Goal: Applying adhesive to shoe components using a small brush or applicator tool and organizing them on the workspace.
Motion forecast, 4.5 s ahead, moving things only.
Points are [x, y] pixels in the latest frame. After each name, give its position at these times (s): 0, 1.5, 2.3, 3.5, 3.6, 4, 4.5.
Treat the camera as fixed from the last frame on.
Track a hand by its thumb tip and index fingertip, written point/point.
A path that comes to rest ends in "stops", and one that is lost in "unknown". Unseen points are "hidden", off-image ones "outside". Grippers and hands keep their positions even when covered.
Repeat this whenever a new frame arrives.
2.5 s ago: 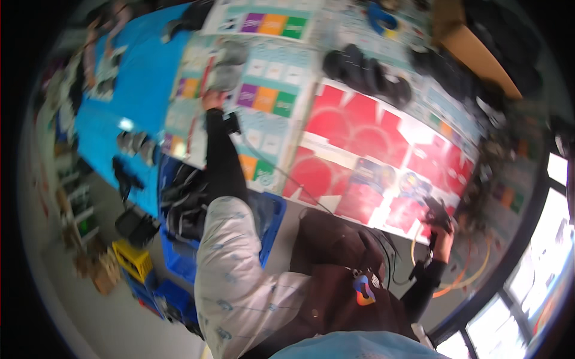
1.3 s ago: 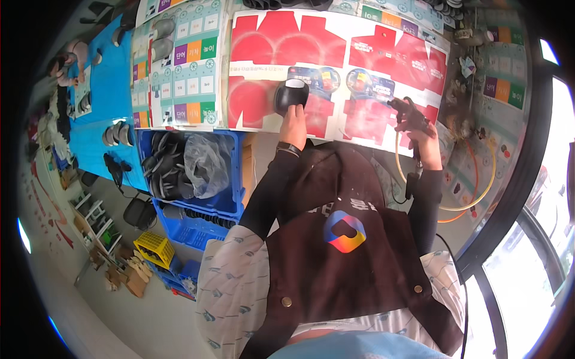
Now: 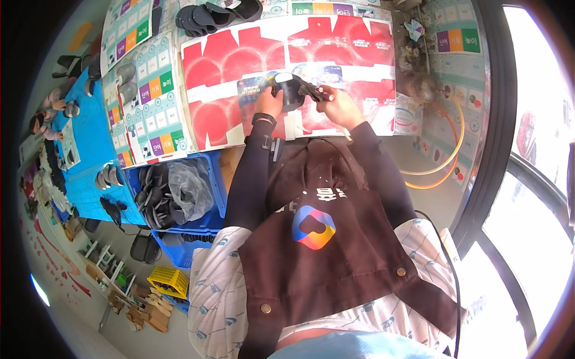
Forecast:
black adhesive spray gun with hose: [313, 91] [318, 101] [313, 105] [310, 85] [313, 84] [309, 86] [303, 90]
left hand: [281, 90]/[274, 90] [277, 86]/[278, 89] [276, 89]/[276, 88] [262, 91]/[259, 90] [256, 92]/[255, 91] [238, 100]/[237, 98] [239, 93]/[239, 92]
right hand: [322, 104]/[320, 95] [322, 101]/[321, 100] [315, 107]/[314, 106] [314, 97]/[310, 90] [317, 95]/[317, 94] [314, 97]/[308, 95] [311, 99]/[306, 97]

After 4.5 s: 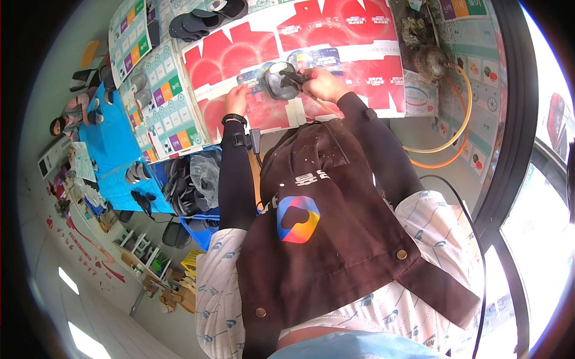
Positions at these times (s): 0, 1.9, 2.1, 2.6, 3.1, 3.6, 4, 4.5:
black adhesive spray gun with hose: [296, 78] [303, 76] [291, 75] [298, 80] [329, 91] [344, 79] [339, 86] [320, 75]
black curved shoe toe cap: [281, 81] [154, 113] stops
black curved shoe toe cap: hidden hidden hidden [197, 24] [188, 67] [253, 92] [289, 86] [302, 80]
left hand: [244, 86]/[245, 85] [158, 122]/[157, 123] [159, 119]/[156, 120] [186, 22]/[191, 27] [194, 69]/[192, 72] [254, 90]/[241, 90] [282, 86]/[274, 81] [293, 81]/[288, 76]
right hand: [304, 87]/[300, 85] [309, 89]/[304, 80] [297, 89]/[291, 79] [302, 98]/[296, 81] [334, 111]/[327, 92] [352, 97]/[340, 85] [347, 100]/[342, 89] [326, 77]/[330, 82]

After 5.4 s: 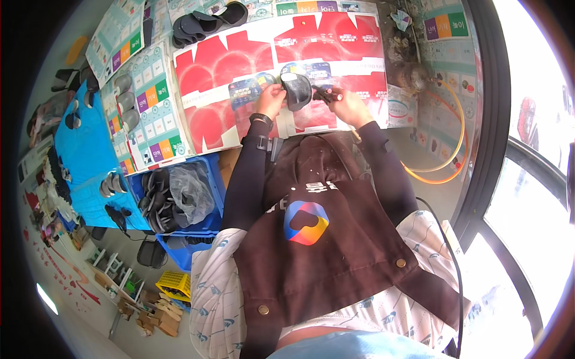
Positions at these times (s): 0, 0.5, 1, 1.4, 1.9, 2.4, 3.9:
black adhesive spray gun with hose: [325, 94] [319, 89] [319, 105] [327, 91] [325, 91] [315, 86] [314, 97]
black curved shoe toe cap: [296, 91] [296, 91] [296, 91] [296, 90] [294, 91] [136, 140] [136, 140]
left hand: [285, 91]/[282, 87] [283, 91]/[280, 86] [283, 92]/[281, 87] [287, 91]/[282, 87] [286, 90]/[275, 87] [235, 103]/[234, 102] [255, 92]/[256, 92]
right hand: [330, 93]/[328, 95] [322, 92]/[323, 92] [320, 109]/[317, 105] [332, 91]/[330, 92] [326, 107]/[320, 100] [321, 97]/[316, 96] [320, 105]/[315, 102]

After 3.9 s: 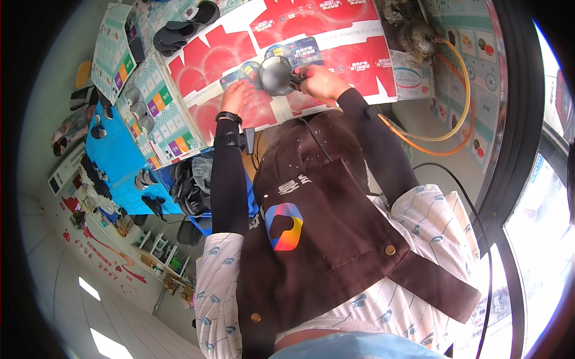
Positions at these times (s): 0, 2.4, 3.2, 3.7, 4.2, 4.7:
black adhesive spray gun with hose: [296, 79] [283, 100] [328, 73] [381, 74] [362, 63] [364, 67]
black curved shoe toe cap: hidden [162, 50] [217, 98] [329, 57] [336, 60] [339, 60]
left hand: [245, 81]/[248, 80] [177, 38]/[171, 46] [230, 87]/[233, 82] [325, 57]/[320, 52] [323, 59]/[317, 53] [326, 58]/[325, 53]
right hand: [304, 87]/[300, 84] [287, 119]/[282, 99] [334, 92]/[327, 79] [383, 89]/[379, 81] [367, 77]/[368, 74] [370, 69]/[371, 71]

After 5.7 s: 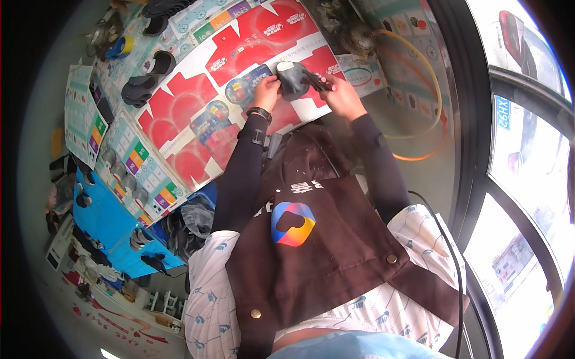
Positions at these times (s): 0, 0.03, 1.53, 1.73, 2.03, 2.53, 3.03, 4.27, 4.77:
black adhesive spray gun with hose: [317, 82] [316, 80] [323, 85] [313, 82] [303, 76] [298, 79] [304, 79] [334, 73] [263, 101]
black curved shoe toe cap: [292, 80] [292, 79] [295, 79] [286, 81] [288, 80] [288, 80] [288, 80] [230, 95] [152, 211]
left hand: [278, 80]/[278, 76] [277, 80]/[278, 76] [284, 81]/[274, 77] [269, 85]/[261, 80] [266, 82]/[264, 80] [247, 88]/[245, 86] [244, 86]/[245, 82] [224, 103]/[223, 102] [159, 217]/[159, 216]
right hand: [321, 85]/[322, 89] [320, 82]/[320, 88] [325, 97]/[322, 95] [319, 96]/[317, 94] [308, 83]/[307, 82] [307, 87]/[307, 88] [311, 89]/[310, 88] [341, 83]/[330, 75] [271, 109]/[262, 102]

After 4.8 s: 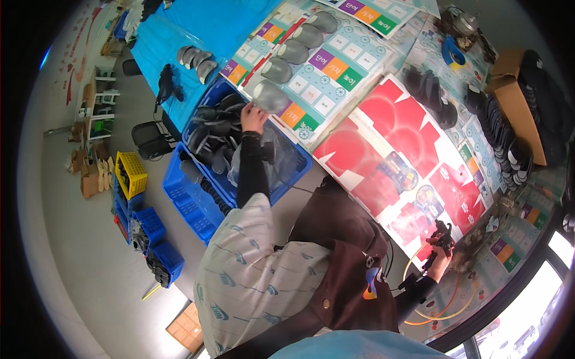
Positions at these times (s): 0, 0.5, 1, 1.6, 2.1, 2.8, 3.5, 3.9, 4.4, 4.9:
black adhesive spray gun with hose: [440, 239] [436, 223] [431, 232] [423, 260] [435, 262] [439, 266] [424, 273] [424, 266] [440, 248] [440, 242]
black curved shoe toe cap: [270, 97] [264, 89] stops
black curved shoe toe cap: hidden hidden hidden [411, 79] [410, 95] [393, 107] [400, 76] [409, 70] [395, 194] [388, 185]
small stack of black toe caps: hidden hidden [416, 80] [421, 83] [417, 103] [401, 116] [410, 83] [406, 82] [402, 80] [402, 80]
left hand: [258, 105]/[254, 100] [259, 107]/[256, 103] [252, 95]/[251, 95] [413, 76]/[401, 68] [402, 95]/[393, 86] [390, 95]/[386, 89] [405, 71]/[396, 60] [411, 78]/[399, 73] [394, 211]/[388, 205] [383, 182]/[381, 173]
right hand: [437, 247]/[438, 237] [430, 226]/[431, 216] [425, 245]/[429, 232] [415, 269]/[421, 259] [428, 270]/[433, 259] [433, 275]/[436, 266] [416, 283]/[419, 276] [417, 275]/[422, 266] [433, 260]/[435, 249] [434, 253]/[434, 242]

